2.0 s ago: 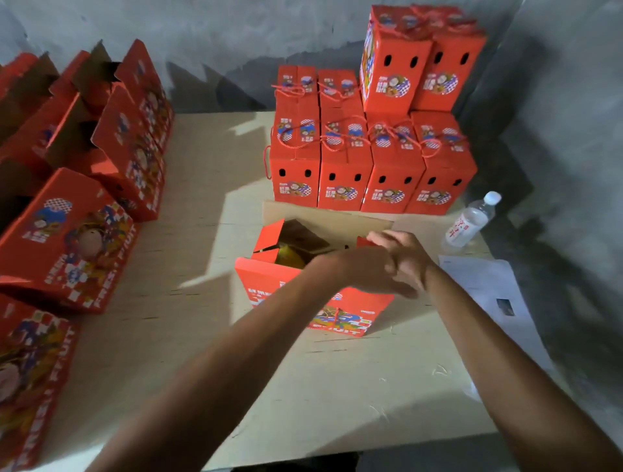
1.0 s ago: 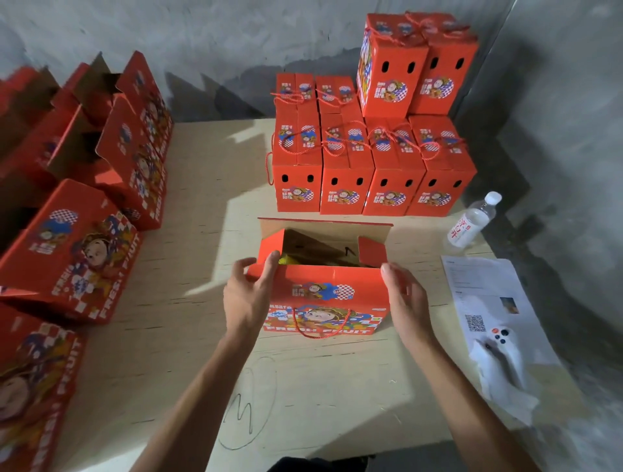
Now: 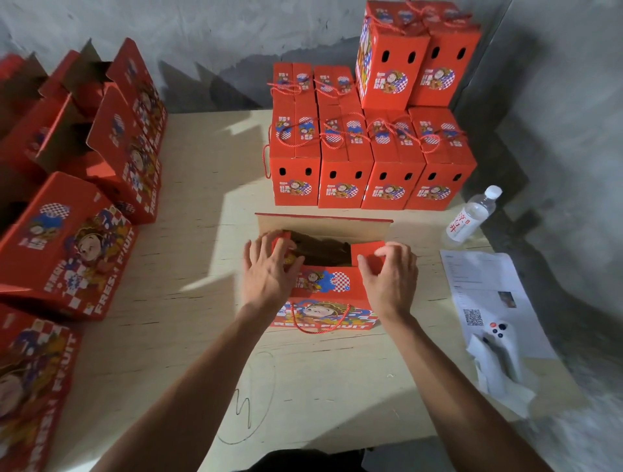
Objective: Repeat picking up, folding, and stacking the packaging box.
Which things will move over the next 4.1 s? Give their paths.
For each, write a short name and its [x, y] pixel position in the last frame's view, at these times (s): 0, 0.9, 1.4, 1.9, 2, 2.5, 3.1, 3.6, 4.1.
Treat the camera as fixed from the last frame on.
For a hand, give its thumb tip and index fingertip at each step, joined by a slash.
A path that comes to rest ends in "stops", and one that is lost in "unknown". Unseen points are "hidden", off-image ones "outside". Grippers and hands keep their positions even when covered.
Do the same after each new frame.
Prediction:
left hand: [299, 257]/[288, 248] [298, 283]/[294, 270] [292, 279]/[291, 281] [280, 281]/[269, 274] [270, 270]/[266, 268] [264, 267]/[266, 260] [267, 277]/[270, 261] [296, 274]/[296, 258] [304, 271]/[307, 259]
right hand: [362, 256]/[380, 257] [370, 262]/[388, 288] [340, 236]/[351, 207] [327, 276]/[332, 252] [328, 276]/[332, 253] [334, 271]/[333, 250] [294, 267]/[288, 263] [335, 270]/[331, 254] [360, 268]/[356, 254]

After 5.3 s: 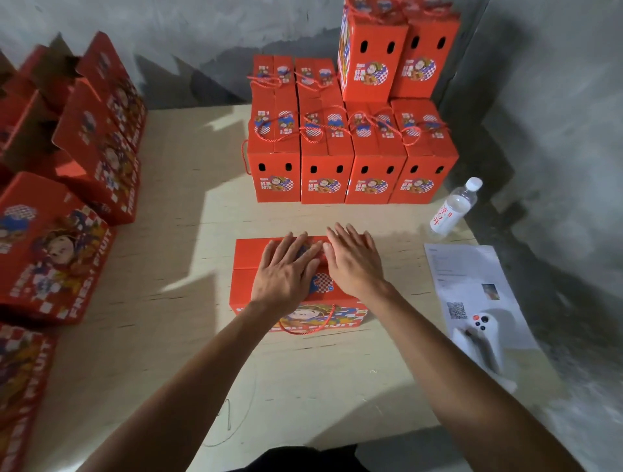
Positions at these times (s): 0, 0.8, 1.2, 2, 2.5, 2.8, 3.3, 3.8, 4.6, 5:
red fruit gift box with rope handles: [302, 282] [306, 282] [301, 280] [288, 289] [294, 287] [293, 288] [286, 293] [283, 297] [268, 93] [307, 44]
left hand: [314, 259]/[317, 240] [266, 262]/[264, 274] [261, 244]/[251, 257] [234, 260]/[248, 271] [244, 286]/[252, 298] [255, 299]/[258, 312] [206, 182]/[239, 205] [235, 246]/[247, 243] [279, 130]/[224, 54] [326, 45]/[287, 6]
right hand: [326, 243]/[330, 225] [341, 254]/[350, 263] [343, 260]/[350, 280] [327, 281]/[339, 315] [321, 274]/[316, 291] [310, 290]/[308, 314] [300, 222]/[285, 220] [236, 202]/[246, 228] outside outside

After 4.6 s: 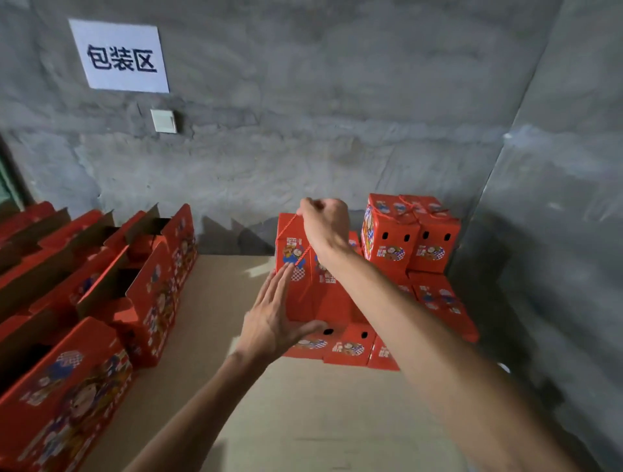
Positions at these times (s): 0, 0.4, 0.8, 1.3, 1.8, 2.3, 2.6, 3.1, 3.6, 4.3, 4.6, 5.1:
red fruit gift box with rope handles: [313, 277] [344, 235] [358, 225] [353, 223] stops
left hand: [327, 325]/[291, 263] [361, 248]/[333, 217] [368, 230]/[353, 209] [349, 217]/[350, 213] [337, 230]/[336, 223] [188, 348]/[187, 330] outside outside outside outside [310, 456]/[316, 443] [272, 459]/[273, 424]
right hand: [307, 205]/[302, 222] [340, 177]/[338, 191] [355, 178]/[353, 188] [353, 210]/[351, 206] [342, 229]/[338, 219] [187, 347]/[184, 326] outside outside outside outside [381, 450]/[390, 468] [364, 451]/[377, 441]

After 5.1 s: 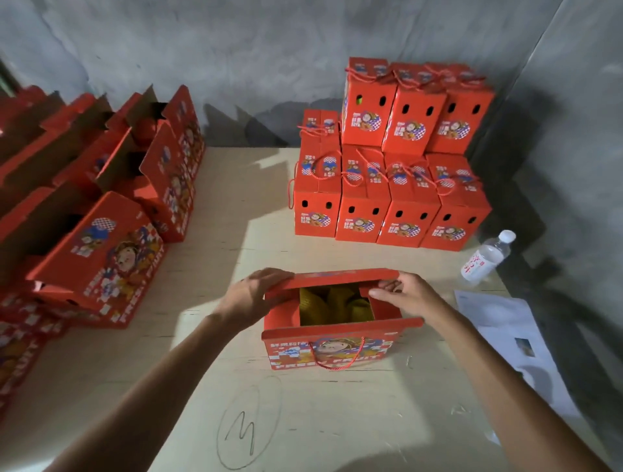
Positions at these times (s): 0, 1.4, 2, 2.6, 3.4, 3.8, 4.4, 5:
red fruit gift box with rope handles: [333, 319] [333, 319] [334, 323] [315, 317] [310, 331] [309, 331] [305, 334] [309, 330]
left hand: [291, 293]/[290, 271] [301, 306]/[302, 276] [305, 300]/[294, 269] [315, 353]/[323, 318] [268, 314]/[246, 288] [252, 314]/[251, 304] [242, 321]/[249, 304] [237, 324]/[240, 312]
right hand: [370, 291]/[382, 286] [379, 300]/[399, 301] [410, 270]/[413, 298] [330, 270]/[321, 256] [352, 286]/[351, 275] [350, 288]/[349, 275] [351, 310]/[350, 293] [256, 313]/[253, 308]

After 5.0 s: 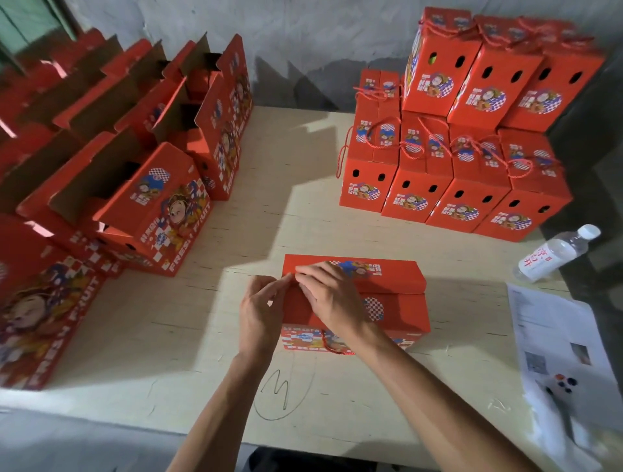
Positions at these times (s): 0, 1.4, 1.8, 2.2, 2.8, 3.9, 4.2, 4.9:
red fruit gift box with rope handles: [355, 304] [350, 304] [350, 304] [351, 304] [351, 305] [355, 298] [360, 300] [358, 282]
left hand: [285, 287]/[289, 276] [283, 287]/[292, 278] [282, 286]/[291, 277] [283, 286]/[291, 277] [288, 288]/[293, 281] [299, 269]/[297, 285] [286, 226]/[294, 229] [342, 290]/[312, 229]
right hand: [304, 279]/[301, 273] [374, 290]/[368, 270] [392, 290]/[389, 273] [407, 293]/[401, 277] [415, 284]/[414, 281] [388, 294]/[388, 323] [389, 255]/[380, 269] [355, 182]/[360, 194]

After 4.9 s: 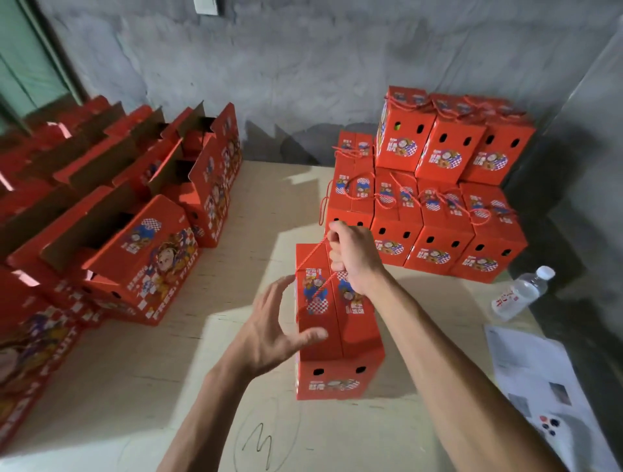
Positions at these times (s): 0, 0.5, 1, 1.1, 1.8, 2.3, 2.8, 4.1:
red fruit gift box with rope handles: [337, 323] [350, 160] [366, 134] [367, 132] [361, 135] [360, 117] [365, 117] [365, 115]
left hand: [322, 331]/[294, 274] [339, 196]/[318, 166] [348, 150]/[348, 144] [350, 145]/[350, 140] [354, 125]/[354, 130] [349, 98]/[348, 104] [346, 132]/[347, 131] [342, 166]/[346, 164]
right hand: [331, 231]/[336, 241] [348, 80]/[336, 91] [359, 141]/[359, 143] [358, 136]/[358, 131] [380, 122]/[385, 129] [363, 108]/[372, 103] [366, 118]/[370, 106] [364, 108]/[370, 99]

